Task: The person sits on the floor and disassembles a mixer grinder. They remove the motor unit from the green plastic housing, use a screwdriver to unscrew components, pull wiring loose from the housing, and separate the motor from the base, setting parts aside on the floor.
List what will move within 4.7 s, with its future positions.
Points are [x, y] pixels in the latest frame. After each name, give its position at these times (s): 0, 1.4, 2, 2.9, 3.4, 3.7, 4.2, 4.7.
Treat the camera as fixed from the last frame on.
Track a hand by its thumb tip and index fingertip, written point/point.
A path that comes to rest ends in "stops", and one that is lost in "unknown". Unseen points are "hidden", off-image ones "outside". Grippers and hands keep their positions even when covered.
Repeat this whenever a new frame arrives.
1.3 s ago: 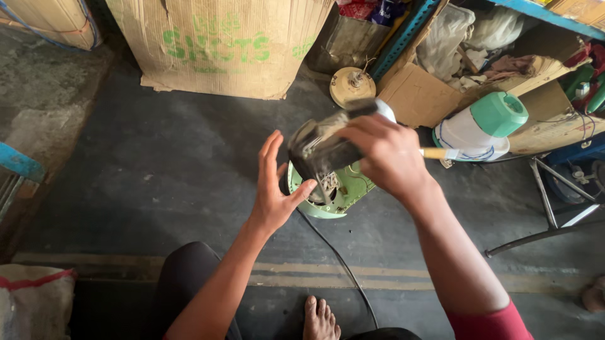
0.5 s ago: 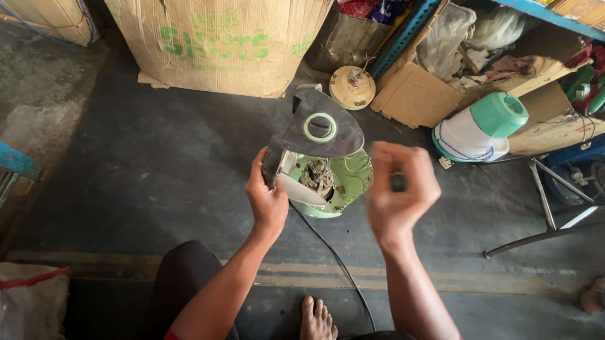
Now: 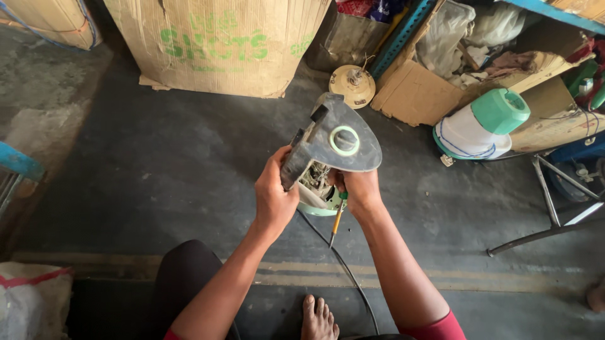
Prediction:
grey vented plastic base cover: [326, 146] [321, 148] [322, 119] [320, 122] [316, 123] [315, 105] [235, 83] [200, 150]
green-handled screwdriver: [339, 210] [339, 210] [319, 174] [304, 159] [306, 157] [285, 195] [359, 212] [365, 281]
left hand: [294, 170]/[289, 144] [307, 182]/[310, 159] [310, 106]/[305, 88] [311, 110]/[298, 90] [317, 109]/[296, 94] [300, 83]/[290, 67] [217, 89]/[202, 63] [189, 155]/[200, 159]
right hand: [336, 155]/[332, 154] [337, 165]/[332, 163] [336, 123]/[325, 116] [328, 105]/[322, 105] [321, 104]/[317, 104] [302, 141]/[297, 142] [392, 193]/[400, 181] [385, 255]/[388, 248]

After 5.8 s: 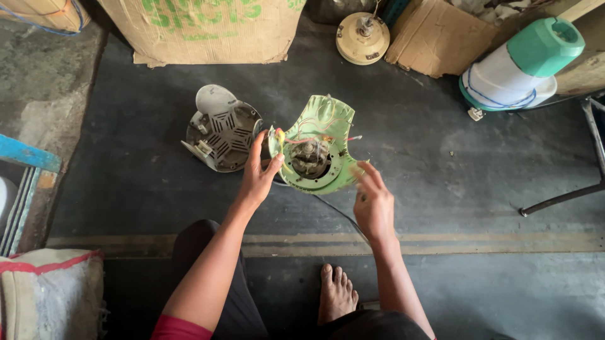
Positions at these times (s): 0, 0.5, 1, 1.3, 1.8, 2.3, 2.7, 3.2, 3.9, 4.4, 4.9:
green mixer housing with motor: [313, 149] [316, 153] [321, 151] [322, 152] [319, 151] [318, 151] [315, 154] [293, 171] [310, 185] [299, 150] [294, 142]
green-handled screwdriver: hidden [411, 218] [377, 226] [359, 231] [357, 233] [355, 232] [348, 237] [329, 234] [342, 252] [318, 241] [333, 223]
left hand: [281, 157]/[265, 132] [286, 163]/[270, 135] [306, 156]/[310, 130] [308, 167]/[301, 145] [318, 161]/[305, 146] [316, 162]/[308, 146] [315, 161]/[303, 148] [292, 187]/[286, 163] [281, 185]/[294, 165] [271, 160]/[258, 137] [301, 133]/[248, 106]
right hand: [364, 188]/[355, 167] [361, 173]/[363, 163] [345, 172]/[358, 178] [345, 173]/[345, 173] [344, 174]/[347, 174] [344, 176]/[348, 177] [344, 180]/[344, 171] [334, 164]/[313, 174] [344, 205]/[347, 198] [335, 213]/[337, 173] [328, 188]/[329, 160]

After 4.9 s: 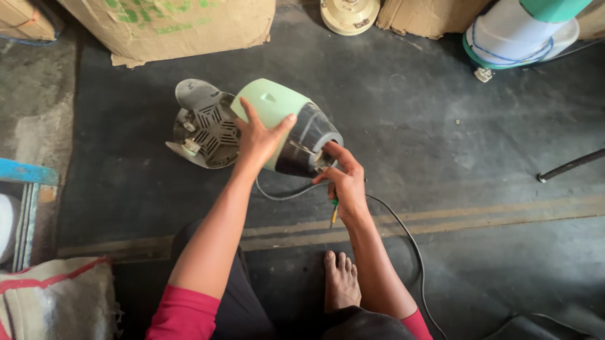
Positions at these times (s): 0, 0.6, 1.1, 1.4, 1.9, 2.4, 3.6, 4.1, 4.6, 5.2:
green mixer housing with motor: [285, 128] [308, 155] [318, 126] [311, 124] [338, 147] [343, 155] [341, 143] [344, 141] [346, 141] [342, 136]
green-handled screwdriver: [336, 208] [349, 231] [366, 238] [389, 250] [385, 210] [466, 198] [378, 170] [349, 180] [345, 178] [321, 176]
left hand: [294, 117]/[237, 94] [307, 134]/[264, 117] [342, 148]/[340, 131] [336, 141]/[331, 125] [345, 195]/[354, 183] [329, 178]/[327, 170] [320, 181]/[314, 170] [322, 197]/[314, 169] [316, 185]/[319, 179] [295, 153]/[299, 148]
right hand: [327, 172]/[325, 142] [345, 181]/[344, 184] [353, 188]/[357, 180] [343, 215]/[354, 207] [375, 199]/[375, 196] [569, 185]/[561, 184] [446, 152]/[434, 185] [400, 157]/[394, 185] [386, 155]/[380, 183] [336, 173]/[353, 186]

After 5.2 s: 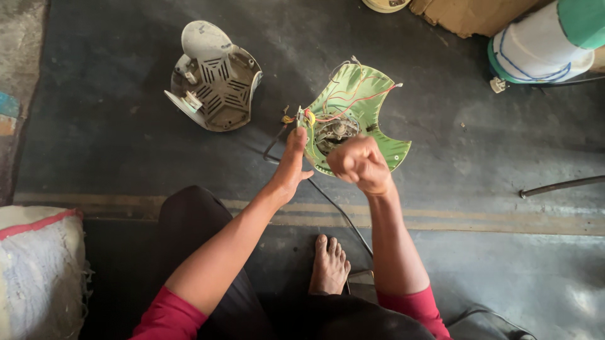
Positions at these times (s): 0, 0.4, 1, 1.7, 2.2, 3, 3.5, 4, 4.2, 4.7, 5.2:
green-handled screwdriver: [331, 161] [340, 146] [349, 159] [343, 149] [338, 149] [333, 152] [340, 148] [345, 145] [347, 143] [346, 144] [349, 139]
left hand: [300, 131]/[301, 125] [309, 130]/[303, 129] [311, 131]/[305, 130] [311, 122]/[310, 119] [311, 121]/[308, 119] [317, 116]/[308, 114] [318, 117]/[313, 118] [317, 116]/[312, 115] [316, 115]/[312, 113] [318, 113]/[313, 115] [316, 109]/[314, 110]
right hand: [350, 161]/[359, 176] [360, 122]/[349, 130] [364, 142]/[367, 149] [360, 124]/[357, 132] [356, 124]/[360, 143] [344, 125]/[341, 133] [342, 107]/[357, 137] [351, 150]/[346, 135] [347, 154]/[355, 130] [365, 142]/[348, 136] [356, 136]/[358, 122]

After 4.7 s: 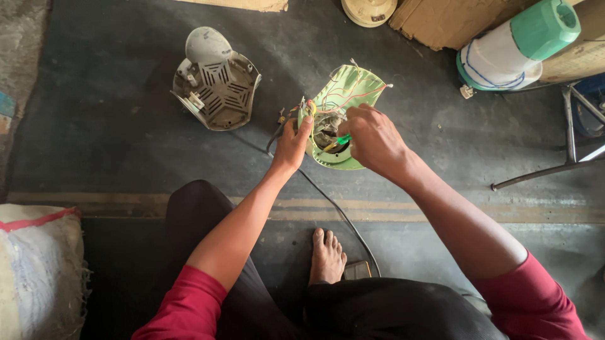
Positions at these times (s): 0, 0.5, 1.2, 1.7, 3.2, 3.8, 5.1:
green-handled screwdriver: [338, 142] [342, 137] [338, 134] [338, 133] [343, 136] [341, 142] [383, 146]
left hand: [311, 115]/[304, 119] [308, 111]/[305, 114] [300, 112]/[302, 112] [297, 117]/[299, 120] [294, 119]/[296, 124] [295, 118]/[296, 124] [316, 157]/[311, 151]
right hand: [356, 140]/[340, 135] [347, 134]/[349, 121] [330, 142]/[335, 123] [329, 139]/[340, 121] [347, 135]/[355, 118] [354, 140]/[357, 127] [396, 145]/[410, 129]

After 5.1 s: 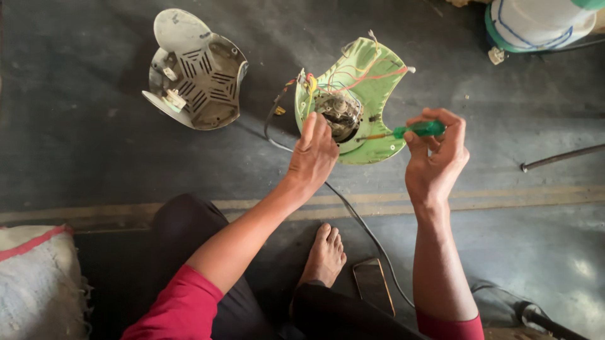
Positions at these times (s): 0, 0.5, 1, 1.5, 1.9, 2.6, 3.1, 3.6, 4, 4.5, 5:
green mixer housing with motor: [350, 104] [352, 105] [350, 104] [351, 104] [350, 103] [351, 105] [351, 104] [352, 104] [352, 105] [362, 103] [364, 97]
green-handled screwdriver: [395, 133] [396, 135] [394, 135] [394, 134] [394, 133] [390, 135] [394, 131] [397, 131] [397, 132] [376, 139] [374, 133]
left hand: [321, 145]/[315, 139] [326, 145]/[320, 141] [318, 140]/[314, 141] [318, 166]/[321, 162] [332, 142]/[337, 137] [309, 118]/[296, 97] [311, 117]/[296, 96] [312, 117]/[296, 94] [312, 117]/[296, 92] [326, 79]/[325, 43] [346, 98]/[342, 98]
right hand: [410, 131]/[428, 113] [411, 133]/[426, 115] [408, 134]/[425, 115] [408, 127]/[423, 106] [404, 122]/[421, 109] [423, 105]/[423, 130] [400, 116]/[411, 118] [407, 121]/[415, 99] [409, 121]/[409, 108] [379, 136]/[391, 123] [380, 133]/[382, 120]

